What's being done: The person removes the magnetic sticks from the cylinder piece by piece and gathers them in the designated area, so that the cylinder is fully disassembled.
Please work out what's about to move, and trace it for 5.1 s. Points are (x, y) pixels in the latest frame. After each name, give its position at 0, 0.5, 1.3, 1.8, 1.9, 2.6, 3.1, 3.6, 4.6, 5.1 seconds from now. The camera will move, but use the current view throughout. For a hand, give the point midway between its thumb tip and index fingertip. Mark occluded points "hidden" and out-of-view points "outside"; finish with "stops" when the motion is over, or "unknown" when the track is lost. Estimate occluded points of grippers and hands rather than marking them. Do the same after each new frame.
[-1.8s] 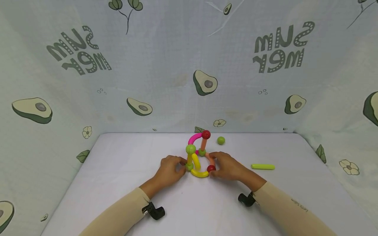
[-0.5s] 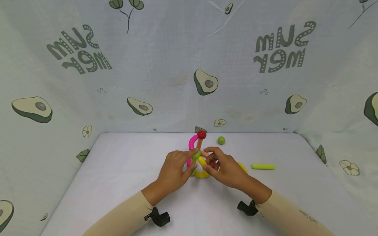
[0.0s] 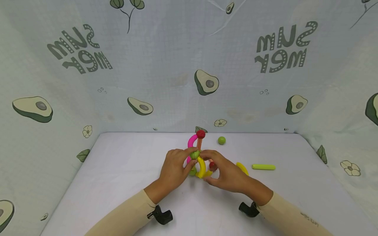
curved yellow magnetic stick: (202, 167) (201, 167) (217, 165) (230, 167) (232, 168) (237, 173) (238, 173) (235, 167) hidden hidden
left hand: (204, 157) (203, 156) (203, 156) (203, 156) (202, 156) (202, 156) (202, 156) (201, 156) (199, 148) (199, 151)
right hand: (209, 170) (206, 172) (222, 168) (235, 170) (237, 171) (242, 175) (243, 175) (229, 164) (200, 141) (199, 142)

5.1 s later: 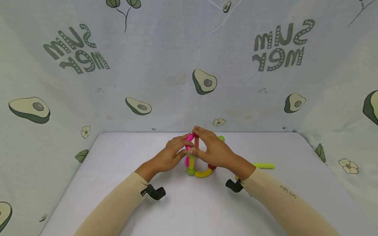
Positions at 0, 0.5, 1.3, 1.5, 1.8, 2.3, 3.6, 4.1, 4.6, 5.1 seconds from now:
curved pink magnetic stick: (189, 140) (188, 139) (186, 143) (185, 143) (184, 143) (182, 144) (150, 161) (143, 165) (140, 168) (140, 167)
left hand: (198, 151) (197, 152) (196, 153) (196, 153) (195, 154) (193, 155) (159, 163) (152, 167) (148, 169) (164, 160)

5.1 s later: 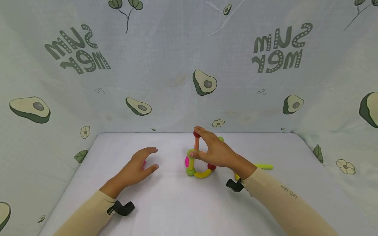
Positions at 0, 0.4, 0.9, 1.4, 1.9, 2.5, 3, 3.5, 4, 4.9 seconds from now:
green magnetic ball: hidden (191, 153) (191, 153) (191, 153) (191, 153) (192, 154) (196, 147) (213, 140) (224, 136) (232, 139)
left hand: (164, 160) (192, 160) (201, 163) stops

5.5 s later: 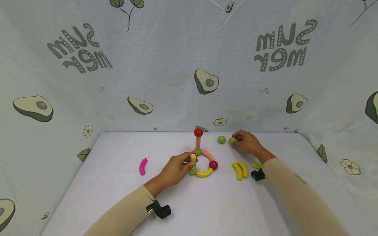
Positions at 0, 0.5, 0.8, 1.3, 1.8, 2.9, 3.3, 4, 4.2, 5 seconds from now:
red magnetic ball: (198, 132) (198, 132) (198, 132) (198, 132) (198, 132) (200, 132) (202, 130) (222, 131) (226, 133) (241, 139)
left hand: (203, 163) (203, 162) (201, 160) (197, 144) (203, 139) (206, 142) stops
right hand: (240, 141) (239, 140) (237, 133) (221, 130) (210, 131) (205, 134) (207, 132) (228, 132) (233, 134) (248, 140)

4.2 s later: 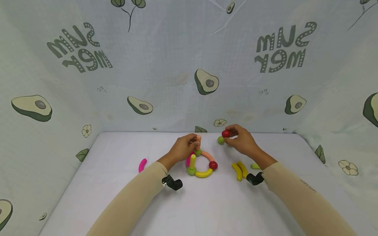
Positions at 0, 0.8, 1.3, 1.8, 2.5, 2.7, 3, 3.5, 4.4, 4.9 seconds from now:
red magnetic ball: (226, 134) (240, 140) (240, 143) stops
left hand: (206, 141) (206, 141) (207, 141) (207, 142) (200, 146) (198, 151) (196, 157) (195, 168) (198, 171) (198, 171)
right hand: (233, 135) (248, 141) (247, 144) (248, 144) (234, 143) (226, 147) (216, 155) (202, 165) (199, 168) (200, 167)

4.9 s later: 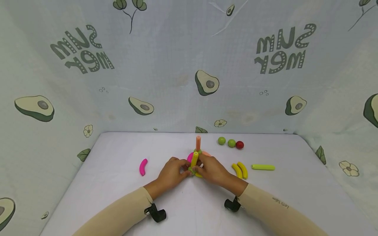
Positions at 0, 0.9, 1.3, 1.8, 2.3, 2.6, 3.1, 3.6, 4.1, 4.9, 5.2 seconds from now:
straight yellow magnetic stick: (194, 159) (214, 161) (226, 160) (239, 158) (248, 157) (252, 157) (259, 159) (261, 161) (264, 163) stops
left hand: (198, 172) (198, 172) (198, 172) (198, 172) (198, 172) (198, 171) (198, 172) (198, 171) (198, 172) (197, 157) (200, 154)
right hand: (200, 168) (226, 165) (239, 165) (253, 162) (263, 160) (267, 160) (275, 162) (278, 162) (271, 156) (233, 149) (221, 149)

